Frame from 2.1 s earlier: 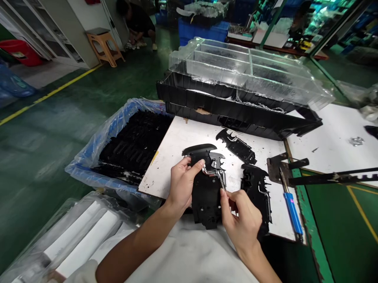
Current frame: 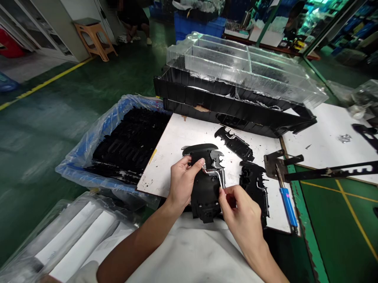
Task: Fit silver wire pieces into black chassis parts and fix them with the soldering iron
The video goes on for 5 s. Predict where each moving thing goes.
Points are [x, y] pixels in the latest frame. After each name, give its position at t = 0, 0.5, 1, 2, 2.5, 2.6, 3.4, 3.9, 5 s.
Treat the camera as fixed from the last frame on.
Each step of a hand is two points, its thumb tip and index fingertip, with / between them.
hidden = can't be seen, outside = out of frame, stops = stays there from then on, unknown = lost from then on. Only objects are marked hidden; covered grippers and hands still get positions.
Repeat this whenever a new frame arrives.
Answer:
blue-handled soldering iron: [285, 197] [285, 197] [285, 197] [284, 193] [329, 211] [327, 208] [313, 190] [310, 190] [309, 190]
black chassis part with silver wire: [204, 183] [204, 183] [213, 186] [223, 186] [222, 186] [228, 192] [230, 199] [230, 199] [226, 198]
left hand: [206, 158]/[205, 158] [207, 159]/[203, 161] [216, 179]/[216, 173] [225, 177]/[226, 175] [227, 178]/[226, 175] [233, 183]/[234, 175] [232, 189]/[232, 175] [232, 189]/[233, 178] [227, 188]/[229, 184]
right hand: [223, 191]/[225, 201] [220, 187]/[223, 186] [227, 184]/[229, 194] [289, 213]/[277, 198] [349, 246]/[340, 222] unknown

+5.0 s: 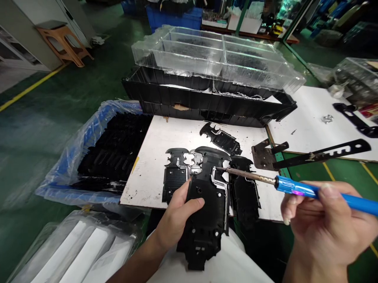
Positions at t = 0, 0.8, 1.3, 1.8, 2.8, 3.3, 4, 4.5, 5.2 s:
blue-handled soldering iron: [288, 186] [293, 196] [288, 200] [287, 200] [284, 211] [285, 211] [310, 208] [310, 206] [309, 203]
black chassis part with silver wire: [207, 206] [197, 197] [193, 195] [194, 195] [190, 186] [190, 187] [166, 151] [154, 146] [153, 147]
black chassis part with silver wire: [175, 175] [175, 175] [175, 175] [175, 175] [175, 175] [175, 175] [175, 175] [175, 175] [184, 181]
left hand: [206, 195]/[210, 189] [195, 187]/[197, 179] [192, 184]/[195, 173] [192, 184]/[195, 177] [188, 177]/[189, 163] [189, 178]/[190, 164] [168, 150]/[167, 146] [152, 148]/[145, 144] [182, 178]/[166, 170]
right hand: [323, 191]/[310, 189] [324, 199]/[317, 201] [318, 201]/[314, 210] [318, 203]/[310, 209] [314, 214]/[312, 212] [311, 213]/[311, 212] [344, 219]/[331, 212] unknown

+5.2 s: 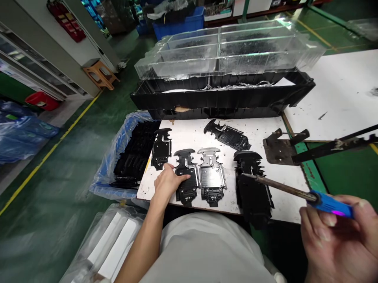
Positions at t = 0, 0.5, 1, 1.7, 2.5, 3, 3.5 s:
blue-handled soldering iron: [319, 200] [314, 189] [277, 181] [250, 178] [255, 181] [257, 182] [258, 181]
black chassis part with silver wire: [186, 178] [182, 179] [177, 188] [168, 190] [166, 192] stops
left hand: [188, 175]/[173, 168] [188, 170]/[182, 165] [201, 182]/[197, 171] [196, 184]/[196, 177] [196, 186]/[195, 178] stops
right hand: [355, 208]/[337, 204] [368, 199]/[336, 187] [302, 186]/[296, 178] [266, 180]/[269, 172] [270, 183]/[274, 174] [274, 185]/[277, 175] [276, 185]/[279, 175]

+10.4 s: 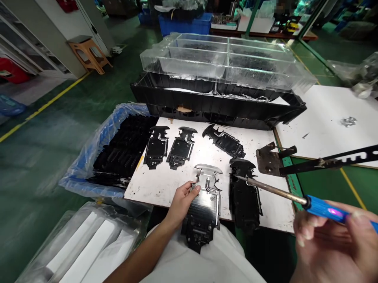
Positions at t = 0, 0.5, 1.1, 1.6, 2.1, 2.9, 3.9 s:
blue-handled soldering iron: [316, 207] [285, 202] [273, 198] [273, 200] [272, 201] [273, 201] [282, 213]
black chassis part with silver wire: [203, 208] [205, 203] [199, 205] [198, 207] [198, 208] [197, 208] [189, 195]
left hand: [202, 184]/[202, 188] [206, 185]/[201, 177] [202, 187]/[196, 180] [201, 189]/[195, 182] [201, 190]/[195, 183] [202, 189]/[195, 183] [190, 176]/[183, 170]
right hand: [352, 215]/[332, 214] [309, 208]/[301, 199] [295, 205]/[289, 196] [295, 207]/[287, 197] [295, 208]/[289, 199] [298, 210]/[291, 200] [306, 220]/[305, 209]

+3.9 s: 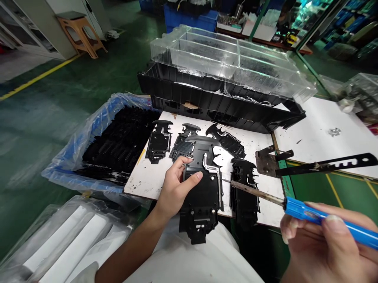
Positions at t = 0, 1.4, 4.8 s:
blue-handled soldering iron: [295, 208] [299, 219] hidden
black chassis part with silver wire: [201, 189] [196, 183] [209, 174]
black chassis part with silver wire: [227, 141] [227, 141] [189, 185]
left hand: [203, 171]/[194, 165] [197, 165]/[188, 160] [186, 149]/[182, 152]
right hand: [321, 215]/[317, 205] [331, 232]/[323, 217] unknown

